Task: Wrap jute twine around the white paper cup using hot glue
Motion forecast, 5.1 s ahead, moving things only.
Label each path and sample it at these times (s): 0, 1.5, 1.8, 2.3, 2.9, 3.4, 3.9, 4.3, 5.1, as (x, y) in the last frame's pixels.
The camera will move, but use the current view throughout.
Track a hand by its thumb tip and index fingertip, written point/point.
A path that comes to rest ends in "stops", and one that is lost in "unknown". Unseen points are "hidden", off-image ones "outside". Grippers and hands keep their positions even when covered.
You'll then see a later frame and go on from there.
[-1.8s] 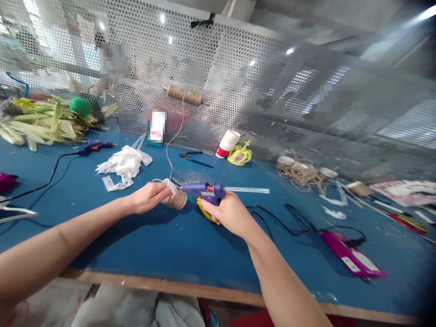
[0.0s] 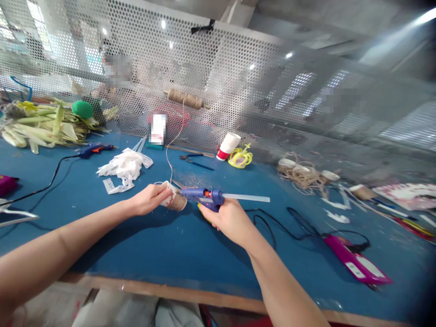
twine-wrapped white paper cup: (175, 200) (177, 199) (178, 200) (179, 203) (184, 206) (185, 207) (185, 205) (185, 197) (181, 201)
blue hot glue gun with glue stick: (207, 195) (218, 171) (208, 176) (212, 178) stops
strand of jute twine: (168, 158) (168, 158) (168, 158) (168, 159) (179, 163) (174, 163) stops
left hand: (172, 190)/(170, 202) (175, 195)/(165, 204) (177, 200)/(165, 206) (175, 201)/(167, 208) (180, 196)/(182, 207) (180, 200)/(178, 213) (179, 204)/(176, 214) (182, 217)/(180, 192) (179, 193)/(177, 200)
right hand: (202, 206)/(204, 212) (212, 171)/(215, 181) (205, 174)/(210, 176) (166, 185)/(167, 187) (189, 180)/(191, 181) (187, 184)/(189, 186) (186, 185)/(185, 191) (188, 182)/(190, 186) (185, 185)/(184, 189)

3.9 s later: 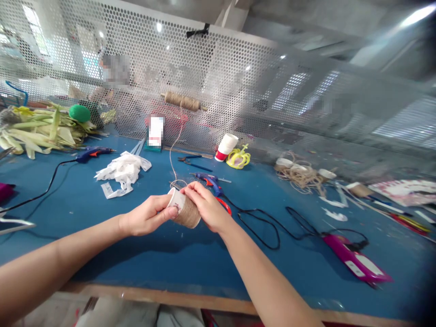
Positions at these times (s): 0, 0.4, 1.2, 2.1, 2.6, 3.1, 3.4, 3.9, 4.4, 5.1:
twine-wrapped white paper cup: (184, 209) (184, 201) (180, 205) (177, 208) (179, 212) (179, 204) (179, 201) (176, 197) stops
blue hot glue gun with glue stick: (210, 181) (210, 181) (210, 181) (210, 181) (210, 181) (209, 180) (212, 170) (210, 190) (207, 197) (206, 199)
left hand: (178, 208)/(175, 218) (181, 221)/(179, 195) (178, 197)/(176, 204) (180, 200)/(179, 202) (180, 213)/(181, 211) unknown
right hand: (184, 188)/(184, 194) (187, 185)/(189, 189) (184, 189)/(183, 192) (182, 193)/(182, 195) (175, 200)/(175, 202) (211, 183)/(213, 181) (215, 183)/(216, 176) (203, 203)/(201, 206) (198, 207)/(203, 218) (198, 207)/(200, 216)

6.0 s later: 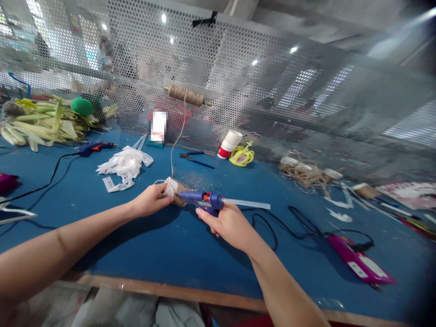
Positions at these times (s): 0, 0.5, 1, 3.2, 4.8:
blue hot glue gun with glue stick: (205, 200) (208, 196) (209, 194) (210, 193) (209, 189)
left hand: (174, 198)/(177, 196) (174, 200)/(175, 199) (174, 200)/(175, 199) (174, 201)/(173, 201) (174, 201)/(170, 202)
right hand: (198, 209)/(205, 221) (200, 204)/(206, 216) (199, 203)/(203, 212) (201, 202)/(206, 213) (201, 199)/(207, 209)

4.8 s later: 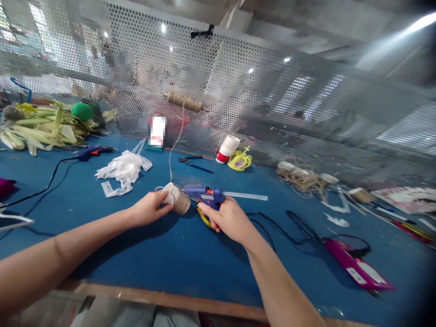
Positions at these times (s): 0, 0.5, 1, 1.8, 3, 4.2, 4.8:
twine-wrapped white paper cup: (177, 199) (177, 199) (177, 199) (177, 197) (182, 202) (186, 204) (182, 198)
blue hot glue gun with glue stick: (207, 194) (208, 201) (208, 196) (216, 178) hidden (213, 186) (213, 186)
strand of jute twine: (170, 161) (170, 161) (170, 161) (170, 161) (179, 160) stops
right hand: (199, 204)/(206, 214) (199, 210)/(204, 220) (200, 205)/(205, 215) (209, 180)/(212, 185) (187, 183)/(187, 183) (189, 187)/(190, 190) (189, 185)/(185, 188)

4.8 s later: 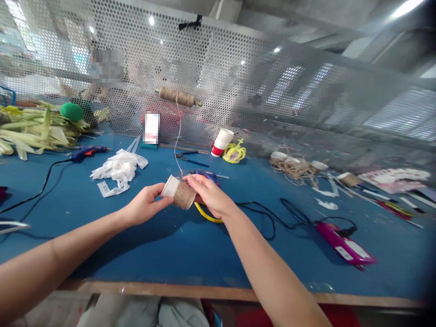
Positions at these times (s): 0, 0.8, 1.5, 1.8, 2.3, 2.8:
twine-wrapped white paper cup: (179, 193) (177, 197) (179, 206) stops
left hand: (174, 199)/(174, 198) (175, 201)/(179, 197) (175, 207)/(177, 208) (175, 201)/(173, 207) stops
right hand: (185, 179)/(182, 182) (178, 193)/(176, 185) (176, 195)/(180, 198) (180, 189)/(183, 192) stops

